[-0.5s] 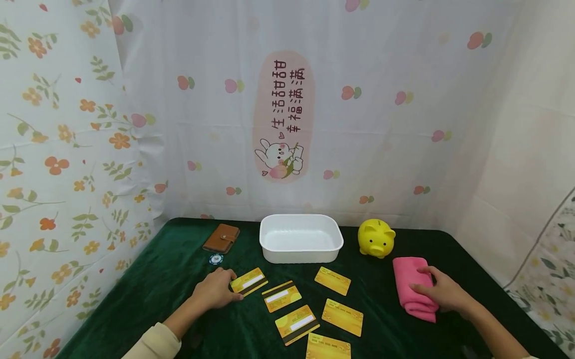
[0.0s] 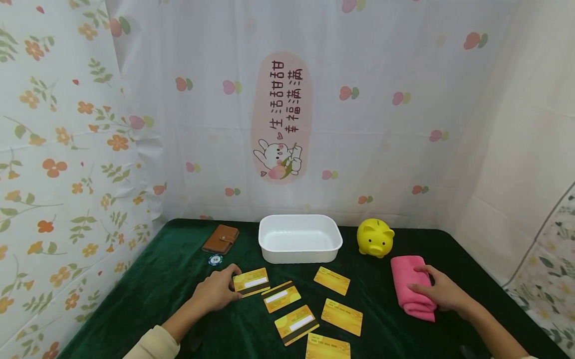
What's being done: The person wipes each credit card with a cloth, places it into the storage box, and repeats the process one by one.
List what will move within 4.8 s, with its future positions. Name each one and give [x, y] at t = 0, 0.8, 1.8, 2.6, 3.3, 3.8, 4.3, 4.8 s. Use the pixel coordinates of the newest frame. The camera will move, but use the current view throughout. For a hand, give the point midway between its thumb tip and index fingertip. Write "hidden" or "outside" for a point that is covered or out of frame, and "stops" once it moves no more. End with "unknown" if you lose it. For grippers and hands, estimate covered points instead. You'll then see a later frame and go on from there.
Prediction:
pink cloth: [412, 286] [411, 283] [393, 275] [362, 280] [339, 281] [328, 279] stops
gold credit card: [251, 282] [251, 272] [280, 264] [310, 266] [312, 268] hidden hidden hidden
left hand: [243, 288] [242, 277] [270, 266] [298, 269] [307, 271] stops
right hand: [417, 278] [413, 276] [396, 265] [365, 266] [341, 268] [330, 270] stops

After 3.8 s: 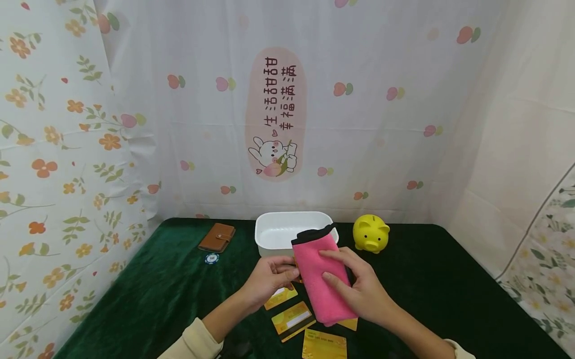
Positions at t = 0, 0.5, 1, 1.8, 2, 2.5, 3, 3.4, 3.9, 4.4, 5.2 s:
pink cloth: [323, 275] [322, 275] [324, 274] [339, 270] [343, 269] [351, 268] [354, 270] stops
right hand: [325, 266] [322, 269] [325, 268] [339, 265] [344, 264] [352, 261] [354, 262] [353, 262] [353, 263] [348, 268] [353, 263]

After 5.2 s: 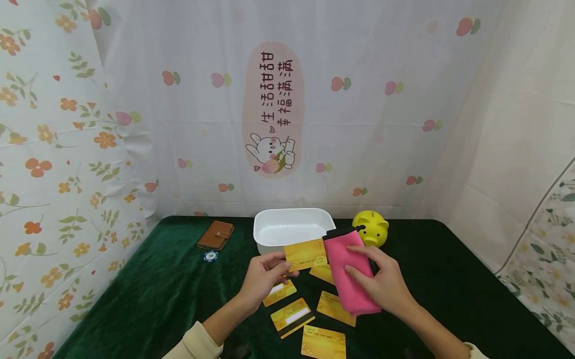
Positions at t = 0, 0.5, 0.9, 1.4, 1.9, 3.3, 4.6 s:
pink cloth: [352, 270] [347, 269] [331, 270] [320, 269] [320, 271] [341, 264] [345, 267]
gold credit card: [305, 255] [308, 259] [304, 264] hidden hidden [308, 262] [289, 234]
left hand: [295, 260] [300, 263] [305, 266] [303, 267] [303, 268] [302, 266] [283, 237]
right hand: [352, 260] [348, 259] [331, 260] [320, 262] [321, 263] [342, 256] [345, 257]

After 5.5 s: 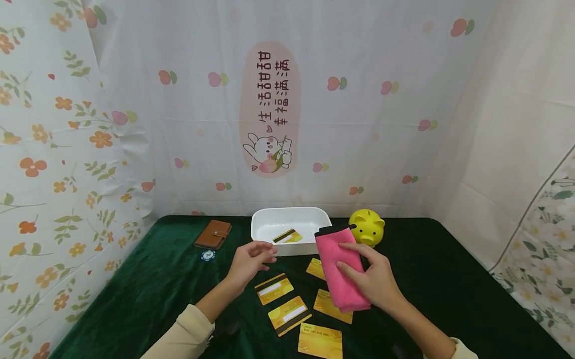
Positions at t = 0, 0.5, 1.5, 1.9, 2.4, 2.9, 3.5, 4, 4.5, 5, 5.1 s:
pink cloth: [343, 268] [338, 270] [339, 271] [336, 274] [331, 277] [328, 281] [324, 282] [317, 283] [312, 281] [318, 278] [320, 278]
gold credit card: [274, 288] [274, 288] [273, 289] [273, 288] [275, 287] [278, 283] [291, 275] [291, 282] [292, 280] stops
left hand: [276, 250] [267, 275] [267, 293] [268, 294] [270, 287] [275, 286] [289, 277] [296, 277] stops
right hand: [343, 257] [338, 258] [337, 260] [335, 262] [330, 264] [327, 269] [322, 272] [315, 273] [312, 274] [318, 272] [320, 271]

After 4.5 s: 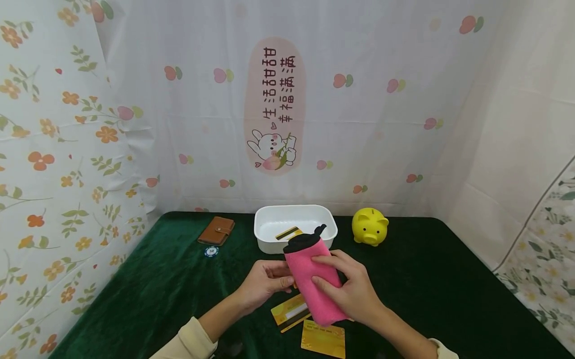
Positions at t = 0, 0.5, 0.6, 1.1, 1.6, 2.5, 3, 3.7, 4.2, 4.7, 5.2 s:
pink cloth: [316, 278] [322, 276] [323, 276] [333, 273] [338, 271] [345, 267] [346, 269] [345, 272] stops
gold credit card: [296, 276] [297, 274] [297, 273] [303, 270] [303, 268] [305, 261] [307, 261] [305, 261] [306, 261] [302, 253] [299, 251]
left hand: [301, 273] [301, 270] [301, 270] [302, 271] [300, 270] [297, 266] [297, 265] [290, 259] stops
right hand: [316, 271] [322, 269] [323, 269] [333, 267] [338, 263] [345, 260] [345, 261] stops

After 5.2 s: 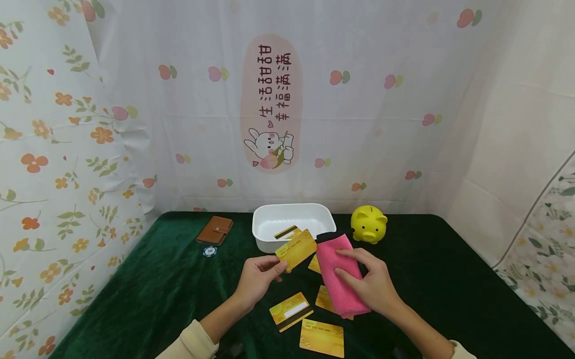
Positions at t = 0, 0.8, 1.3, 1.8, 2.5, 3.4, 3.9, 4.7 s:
pink cloth: [343, 273] [334, 273] [322, 273] [315, 274] [317, 272] [325, 271] [327, 270] [330, 268]
gold credit card: [296, 250] [298, 263] [296, 269] [295, 270] [293, 271] [297, 268] stops
left hand: [290, 262] [293, 265] [298, 269] [298, 271] [297, 269] [295, 269] stops
right hand: [340, 263] [333, 262] [321, 264] [314, 265] [316, 263] [325, 262] [327, 261] [330, 257]

